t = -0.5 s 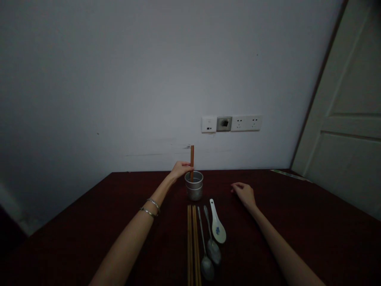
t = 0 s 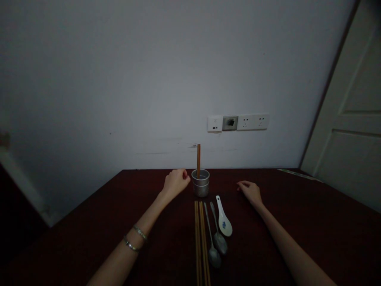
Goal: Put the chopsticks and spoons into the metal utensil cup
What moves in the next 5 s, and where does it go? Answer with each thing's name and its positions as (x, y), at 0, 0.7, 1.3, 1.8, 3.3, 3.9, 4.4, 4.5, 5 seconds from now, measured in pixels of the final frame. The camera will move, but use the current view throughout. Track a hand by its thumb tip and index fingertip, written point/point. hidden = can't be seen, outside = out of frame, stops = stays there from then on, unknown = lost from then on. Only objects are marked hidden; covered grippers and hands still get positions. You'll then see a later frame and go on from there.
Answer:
pair of light wooden chopsticks: (198, 238) (198, 238) (198, 242) (197, 243) (200, 192) (204, 192) (202, 194) (202, 194) (205, 198)
left hand: (187, 178)/(186, 179) (195, 210)/(191, 216) (199, 211)/(193, 210) (200, 212)/(195, 209) (201, 168)/(199, 169) (209, 168)/(207, 166) (209, 170)/(206, 169) (208, 170)/(207, 168) (212, 175)/(213, 171)
right hand: (239, 183)/(237, 185) (239, 185)/(236, 186) (239, 185)/(236, 186) (239, 185)/(236, 186) (195, 189)/(192, 192) (201, 192)/(196, 188) (202, 195)/(197, 191) (208, 187)/(202, 180) (211, 168)/(206, 159)

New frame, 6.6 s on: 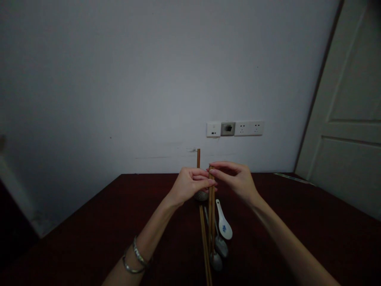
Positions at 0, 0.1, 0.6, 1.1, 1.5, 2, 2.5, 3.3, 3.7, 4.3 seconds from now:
pair of light wooden chopsticks: (211, 209) (211, 209) (210, 207) (198, 199) (198, 199) (200, 199) (206, 154) (203, 163) (203, 166) (201, 166)
left hand: (217, 183)/(216, 180) (217, 183)/(216, 181) (215, 181)/(215, 179) (202, 172)/(199, 170) (202, 174)/(199, 172) (200, 173)/(199, 166) (173, 177)/(174, 178) (171, 182)/(173, 184) stops
right hand: (213, 172)/(210, 167) (212, 172)/(209, 167) (214, 172)/(210, 161) (197, 191)/(196, 189) (196, 191)/(195, 191) (199, 190)/(197, 191) (204, 148)/(205, 149) (201, 159)/(202, 159) (201, 165)/(202, 166) (199, 167)/(201, 167)

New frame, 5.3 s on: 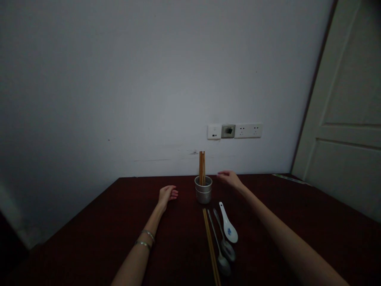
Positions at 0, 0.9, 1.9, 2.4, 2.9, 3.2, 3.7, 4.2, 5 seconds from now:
pair of light wooden chopsticks: (211, 245) (211, 245) (211, 245) (209, 248) (209, 249) (207, 243) (209, 211) (208, 209) (213, 204)
left hand: (174, 188)/(176, 188) (176, 187)/(177, 188) (206, 220)/(204, 225) (210, 221)/(205, 221) (211, 221)/(207, 220) (207, 212)/(204, 212) (206, 179)/(203, 185) (209, 180)/(205, 185) (219, 177)/(218, 178)
right hand: (218, 177)/(217, 176) (235, 201)/(234, 196) (236, 201)/(234, 196) (236, 201)/(233, 196) (235, 201)/(234, 196) (235, 201)/(233, 196) (238, 199)/(235, 194) (210, 203)/(203, 189) (211, 205)/(204, 202)

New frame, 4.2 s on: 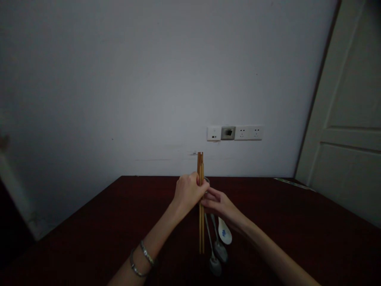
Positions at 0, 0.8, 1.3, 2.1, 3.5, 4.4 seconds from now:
pair of light wooden chopsticks: (201, 208) (205, 203) (206, 202) (213, 220) (214, 224) (216, 228)
left hand: (203, 180)/(199, 185) (211, 176)/(211, 178) (212, 179)/(214, 181) (223, 191)/(227, 194) (224, 194)/(228, 196) (223, 194)/(227, 197)
right hand: (202, 202)/(198, 189) (203, 203)/(196, 201) (221, 185)/(215, 181) (217, 180)/(214, 181) (219, 185)/(213, 177) (221, 187)/(215, 177)

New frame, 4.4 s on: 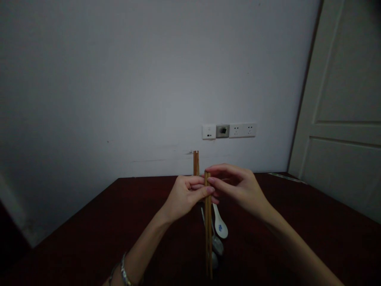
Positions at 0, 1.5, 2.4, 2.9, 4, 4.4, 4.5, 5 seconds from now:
pair of light wooden chopsticks: (208, 222) (195, 195) (193, 194) (202, 152) (199, 167) stops
left hand: (214, 189)/(218, 192) (200, 168)/(200, 170) (202, 168)/(202, 168) (179, 159)/(179, 158) (180, 168)/(181, 167) (182, 169)/(183, 168) stops
right hand: (211, 182)/(206, 173) (198, 192)/(193, 182) (194, 191)/(193, 190) (200, 149)/(201, 149) (199, 172)/(198, 173) (198, 174)/(198, 173) (198, 174)/(198, 173) (205, 171)/(207, 169)

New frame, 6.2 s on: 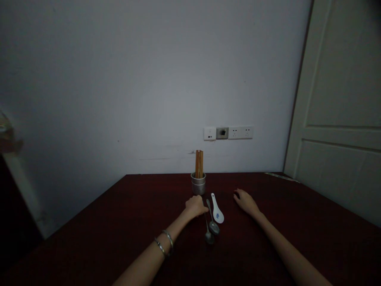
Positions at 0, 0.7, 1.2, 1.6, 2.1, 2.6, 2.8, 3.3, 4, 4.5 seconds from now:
long thin-handled metal spoon: (207, 222) (204, 223) (205, 204) (197, 169) (195, 166) (200, 167) (200, 168) (201, 170) (199, 166) (201, 171)
left hand: (206, 209)/(203, 210) (205, 212)/(205, 214) (204, 189)/(203, 192) (196, 163)/(196, 166) (195, 163)/(195, 168) (200, 166)/(201, 167) (199, 169)/(198, 174) (201, 168)/(203, 175) (201, 171)/(202, 176) (202, 176)/(202, 182)
right hand: (235, 195)/(234, 192) (235, 196)/(234, 192) (236, 193)/(234, 190) (218, 165)/(216, 164) (201, 171)/(199, 170) (199, 173)/(198, 176) (202, 169)/(199, 170) (204, 170)/(199, 167) (206, 162)/(204, 162) (203, 164)/(202, 165)

